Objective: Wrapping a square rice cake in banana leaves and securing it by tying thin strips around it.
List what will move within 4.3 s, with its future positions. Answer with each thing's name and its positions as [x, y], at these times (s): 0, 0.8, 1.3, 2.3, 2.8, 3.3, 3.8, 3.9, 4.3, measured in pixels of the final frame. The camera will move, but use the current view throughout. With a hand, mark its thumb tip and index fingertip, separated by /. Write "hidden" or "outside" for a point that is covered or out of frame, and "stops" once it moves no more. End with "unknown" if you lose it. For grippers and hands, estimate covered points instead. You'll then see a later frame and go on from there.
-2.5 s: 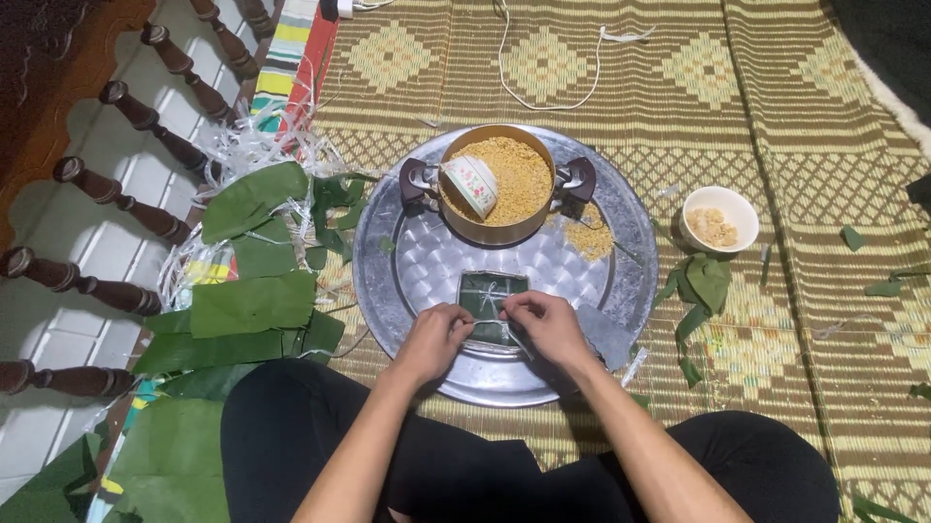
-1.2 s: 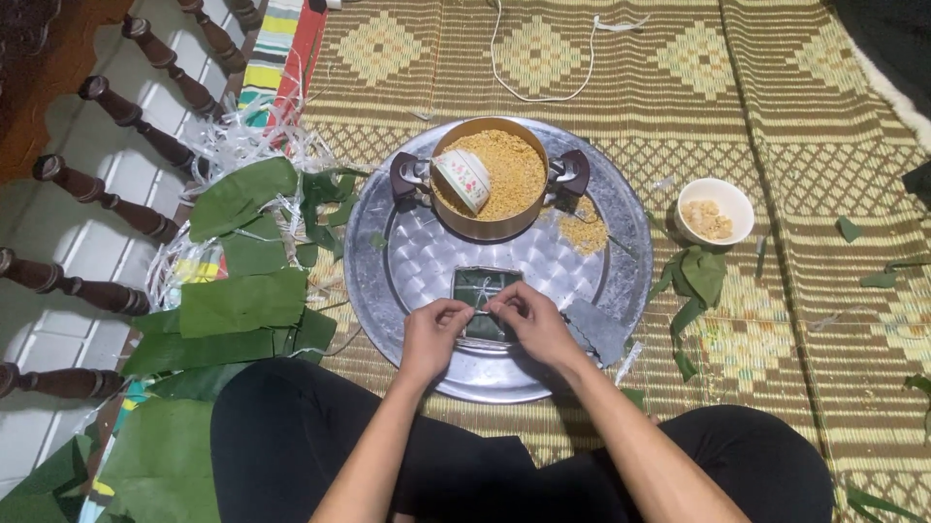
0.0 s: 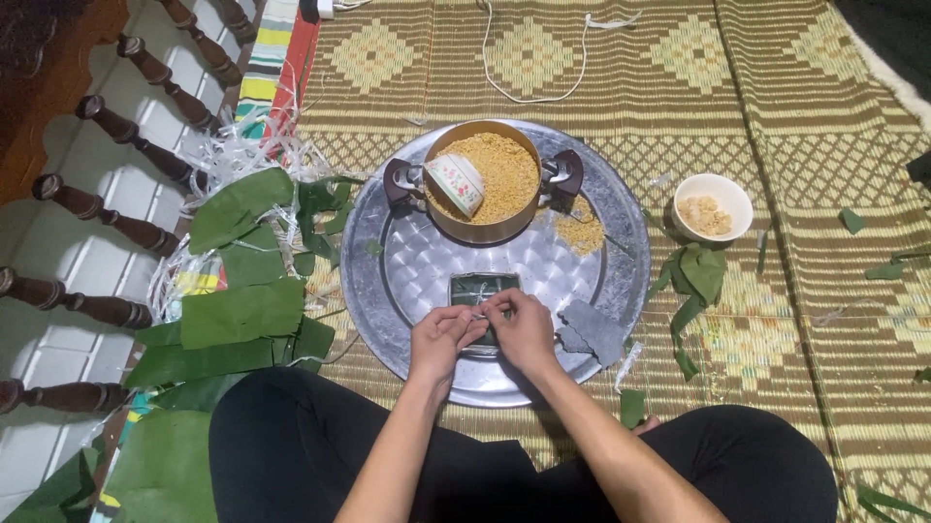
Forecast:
left hand: [464, 315]/[466, 311] [476, 316]/[482, 306] [481, 323]/[479, 306] [479, 325]/[476, 314] [478, 331]/[475, 308] [475, 329]/[471, 319] [472, 331]/[473, 320] [470, 329]/[473, 319] [470, 323]/[471, 313]
right hand: [487, 311]/[489, 311] [490, 309]/[493, 311] [486, 312]/[481, 313] [479, 324]/[472, 316] [483, 322]/[487, 306] [485, 329]/[478, 319] [483, 318]/[480, 322] stops

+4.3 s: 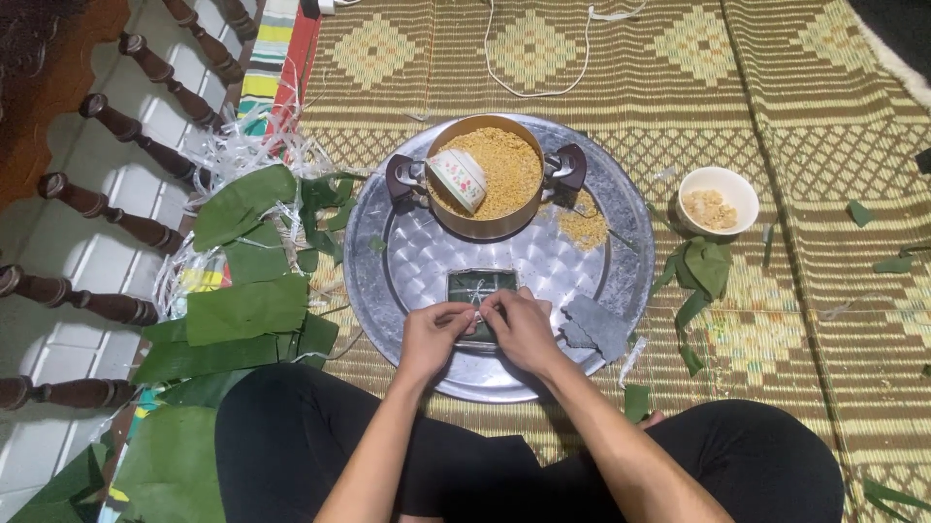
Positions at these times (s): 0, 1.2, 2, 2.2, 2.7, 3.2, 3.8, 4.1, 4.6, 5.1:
right hand: [484, 309]/[483, 314] [486, 315]/[483, 314] [479, 320]/[478, 306] [474, 328]/[474, 314] [473, 322]/[467, 312] [474, 316]/[469, 320] [475, 312]/[473, 309] [477, 318]/[485, 318] stops

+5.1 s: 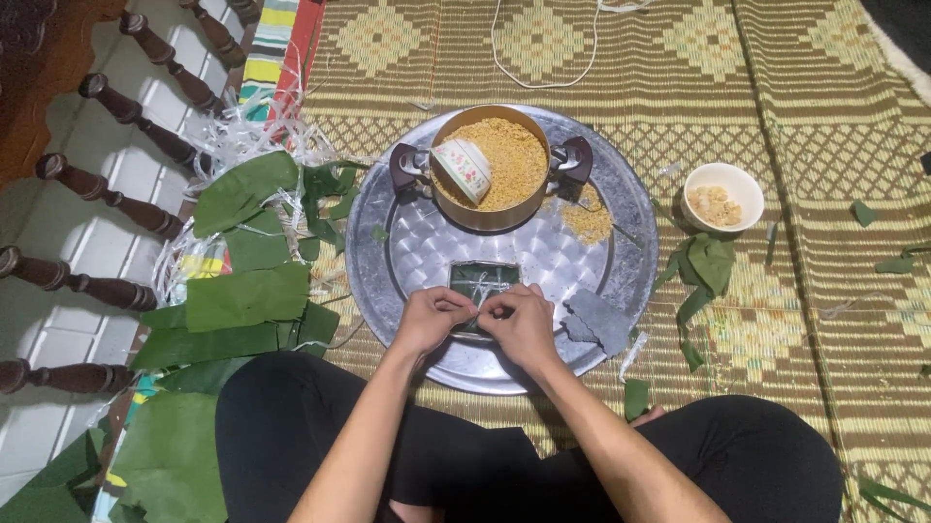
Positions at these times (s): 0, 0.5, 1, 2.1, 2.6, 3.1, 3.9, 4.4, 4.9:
right hand: [478, 317]/[484, 317] [481, 315]/[488, 319] [480, 321]/[491, 321] [497, 314]/[500, 310] [492, 317]/[497, 319] [503, 317]/[500, 317] [499, 316]/[495, 315] [495, 324]/[497, 315] [491, 314]/[506, 315]

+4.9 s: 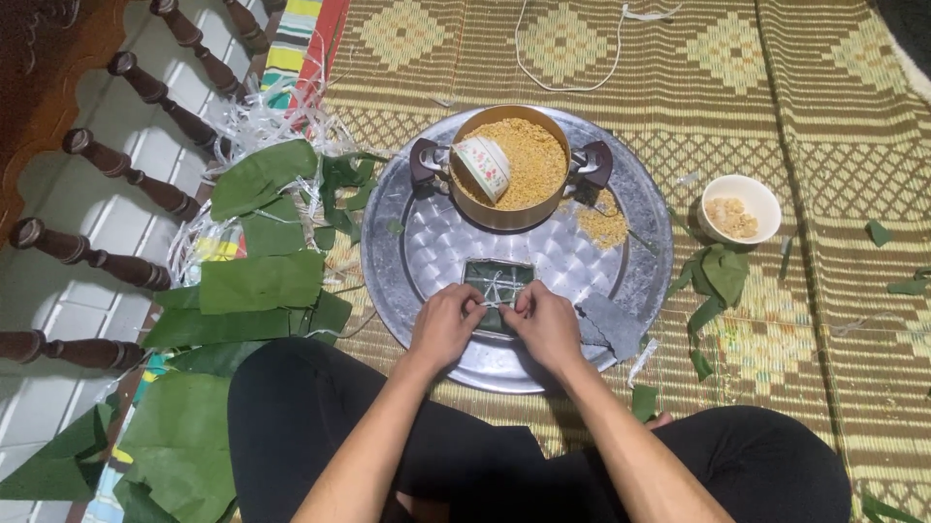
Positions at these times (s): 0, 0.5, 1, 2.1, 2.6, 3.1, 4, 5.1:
right hand: [505, 314]/[520, 315] [497, 313]/[503, 315] [500, 317]/[508, 320] [500, 301]/[499, 303] [507, 286]/[515, 280] [510, 304]/[504, 300] [522, 276]/[515, 279] [506, 304]/[509, 294]

